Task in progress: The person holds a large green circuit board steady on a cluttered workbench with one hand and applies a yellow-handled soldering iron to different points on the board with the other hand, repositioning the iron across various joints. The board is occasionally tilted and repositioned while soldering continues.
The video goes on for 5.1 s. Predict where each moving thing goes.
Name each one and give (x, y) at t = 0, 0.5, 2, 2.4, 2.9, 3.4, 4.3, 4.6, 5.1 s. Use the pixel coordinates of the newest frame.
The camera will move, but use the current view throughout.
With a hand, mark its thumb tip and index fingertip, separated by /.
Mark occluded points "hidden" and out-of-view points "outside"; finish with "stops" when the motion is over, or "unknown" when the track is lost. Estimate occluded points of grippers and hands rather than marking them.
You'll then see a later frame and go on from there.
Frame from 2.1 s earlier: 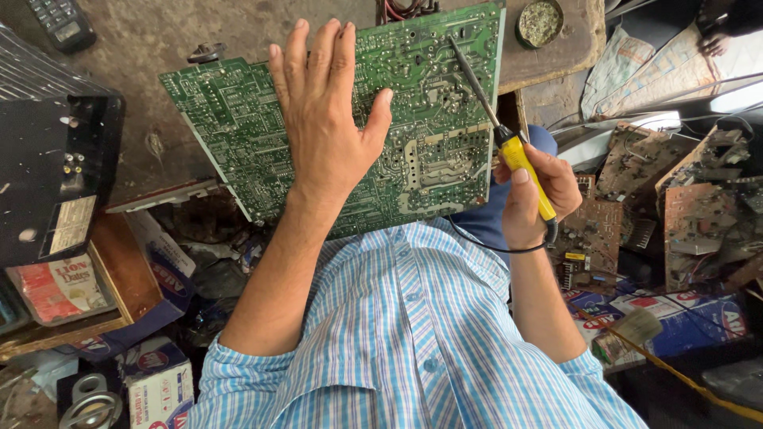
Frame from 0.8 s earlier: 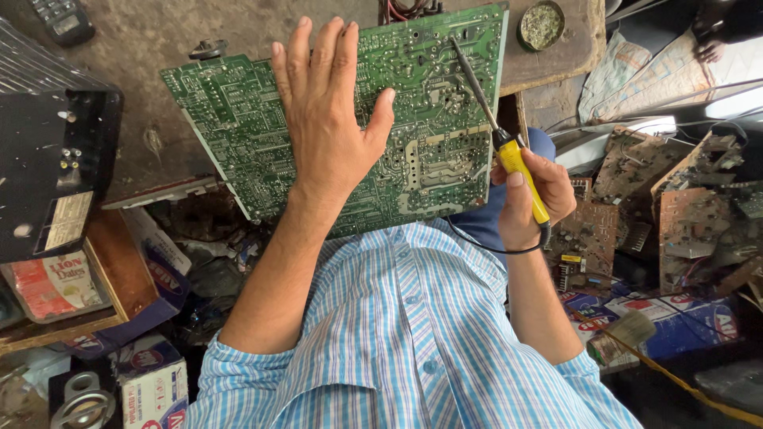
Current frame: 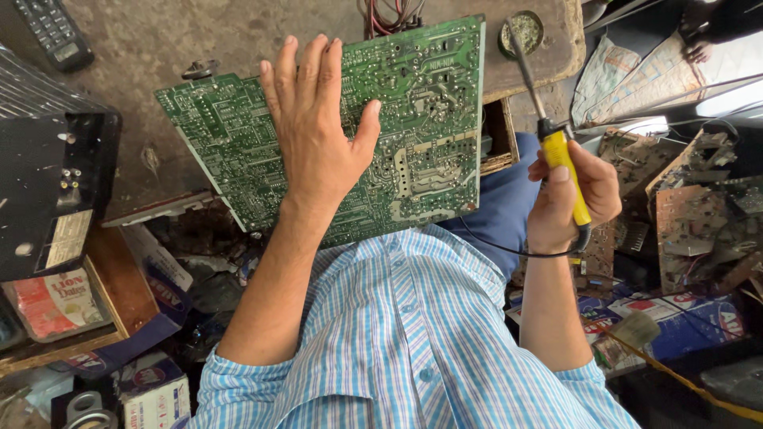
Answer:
yellow-handled soldering iron: (550, 135) (543, 147) (512, 166) (573, 122) (575, 108) (561, 158) (520, 186) (511, 174) (512, 170)
left hand: (374, 103)/(335, 43) (372, 107)/(330, 44) (377, 172)/(370, 144) (353, 201)/(332, 165) (378, 201)/(365, 168) (400, 185)/(365, 125) (392, 170)/(336, 117) (403, 164)/(346, 111) (401, 168)/(349, 111)
right hand: (566, 167)/(575, 147) (559, 182)/(568, 166) (529, 207)/(542, 180) (584, 152)/(595, 143) (586, 144)/(592, 135) (572, 198)/(589, 182) (539, 217)/(547, 198) (532, 203)/(538, 188) (535, 196)/(538, 179)

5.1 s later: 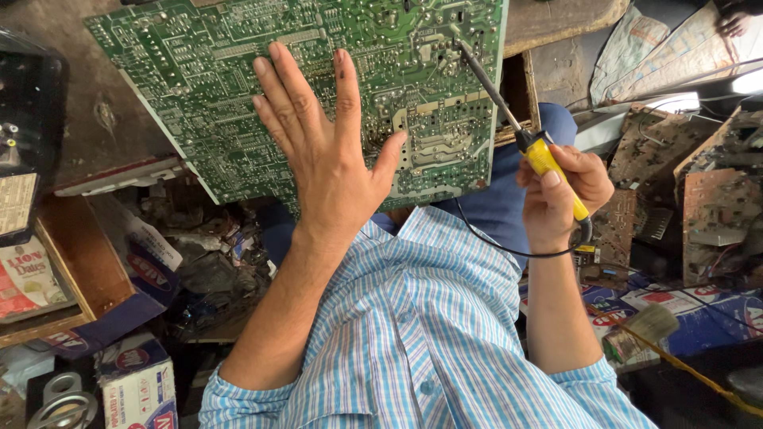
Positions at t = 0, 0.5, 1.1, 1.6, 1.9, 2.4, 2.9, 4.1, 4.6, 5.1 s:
large green circuit board: (320, 95) (300, 101) (328, 75) (316, 84) (313, 84) (312, 92) stops
yellow-handled soldering iron: (528, 143) (481, 139) (515, 134) (528, 132) (529, 128) (534, 128) (519, 128) (509, 133) (499, 142) (498, 139)
left hand: (402, 138)/(342, 64) (376, 136)/(318, 53) (388, 130)/(328, 56) (403, 122)/(337, 48) (402, 122)/(339, 45) (393, 129)/(336, 55) (446, 112)/(423, 48) (423, 132)/(374, 60) stops
right hand: (554, 173)/(558, 154) (502, 170)/(502, 150) (535, 161)/(536, 142) (540, 167)/(556, 146) (540, 165)/(555, 141) (549, 165)/(559, 141) (544, 164)/(539, 139) (531, 171)/(537, 147) (511, 170)/(523, 156) (507, 172)/(523, 154)

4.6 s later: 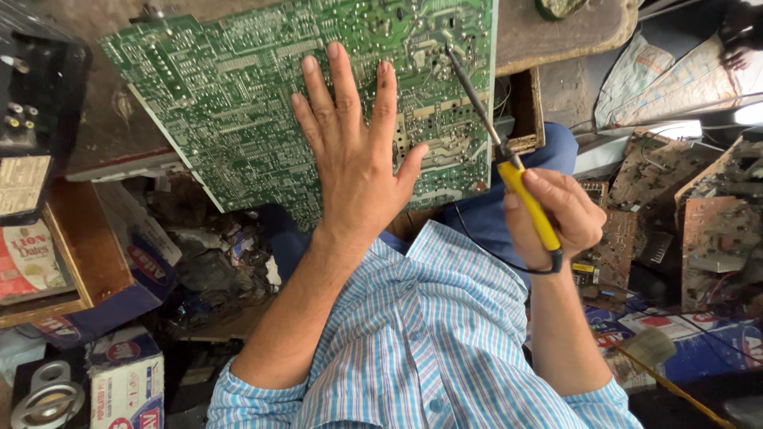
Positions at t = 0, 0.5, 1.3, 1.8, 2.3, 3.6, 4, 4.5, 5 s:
yellow-handled soldering iron: (505, 158) (505, 155) (513, 152) (508, 151) (623, 167) (583, 144) (549, 161) (532, 146) (501, 161)
left hand: (429, 145)/(387, 68) (430, 143)/(388, 66) (431, 146)/(385, 74) (431, 145)/(388, 75) (428, 144)/(385, 71) (509, 304)/(482, 139) (427, 150)/(385, 65) (429, 148)/(392, 74) (427, 146)/(394, 66)
right hand: (516, 187)/(530, 173) (513, 188)/(530, 172) (529, 188)/(540, 164) (527, 185)/(532, 160) (579, 198)/(592, 179) (620, 166)/(593, 158) (588, 192)/(581, 176) (568, 174)/(566, 157) (508, 191)/(524, 176)

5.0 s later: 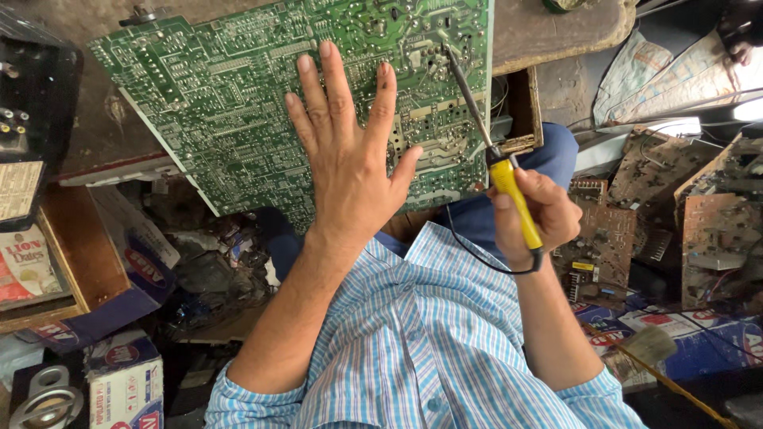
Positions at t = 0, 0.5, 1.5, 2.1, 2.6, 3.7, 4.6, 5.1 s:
yellow-handled soldering iron: (497, 160) (503, 152) (500, 149) (507, 150) (517, 143) (521, 140) (567, 89) (509, 148)
right hand: (505, 189)/(521, 174) (517, 184)/(529, 168) (511, 181)/(524, 165) (517, 183)/(530, 163) (539, 181)/(544, 153) (545, 178)/(549, 150) (611, 98)/(602, 87) (523, 182)/(535, 162)

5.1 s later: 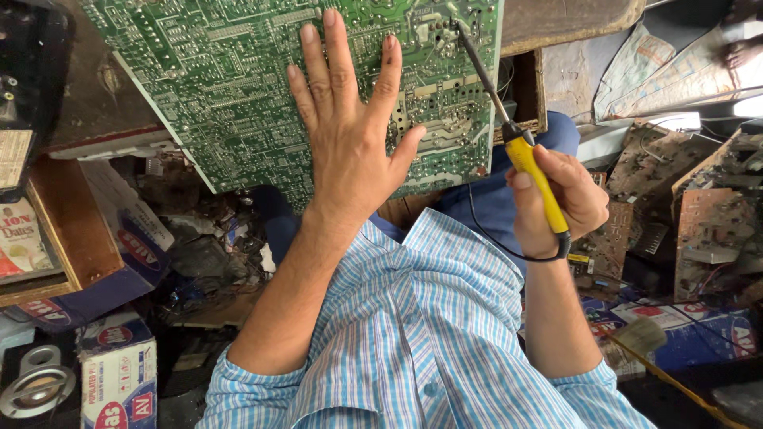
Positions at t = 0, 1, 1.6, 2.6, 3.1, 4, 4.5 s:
yellow-handled soldering iron: (513, 135) (503, 137) (519, 131) (596, 93) (535, 145) (514, 132) (518, 134)
right hand: (525, 169)/(538, 150) (510, 172)/(525, 156) (533, 169)/(546, 145) (621, 135)/(632, 125) (564, 180)/(572, 164) (531, 168)/(541, 152) (533, 169)/(543, 151)

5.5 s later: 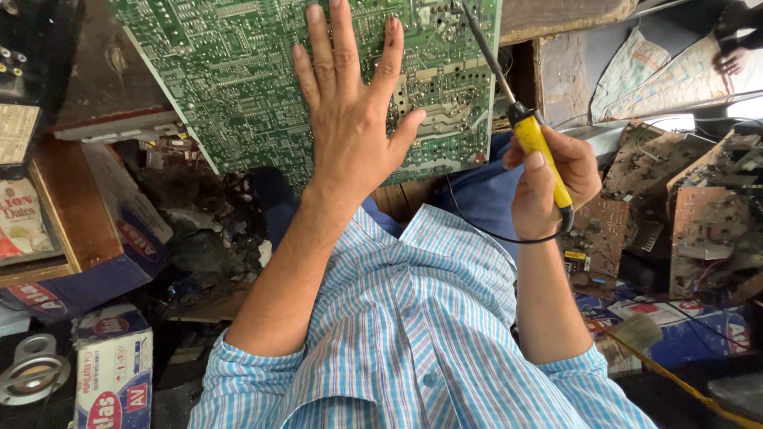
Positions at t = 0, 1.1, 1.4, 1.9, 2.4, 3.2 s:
yellow-handled soldering iron: (521, 116) (503, 120) (508, 117) (496, 123) (499, 122) (503, 125)
right hand: (538, 156)/(548, 136) (516, 155)/(529, 137) (524, 152)/(534, 135) (508, 156)/(521, 140) (512, 159)/(525, 141) (513, 158)/(528, 141)

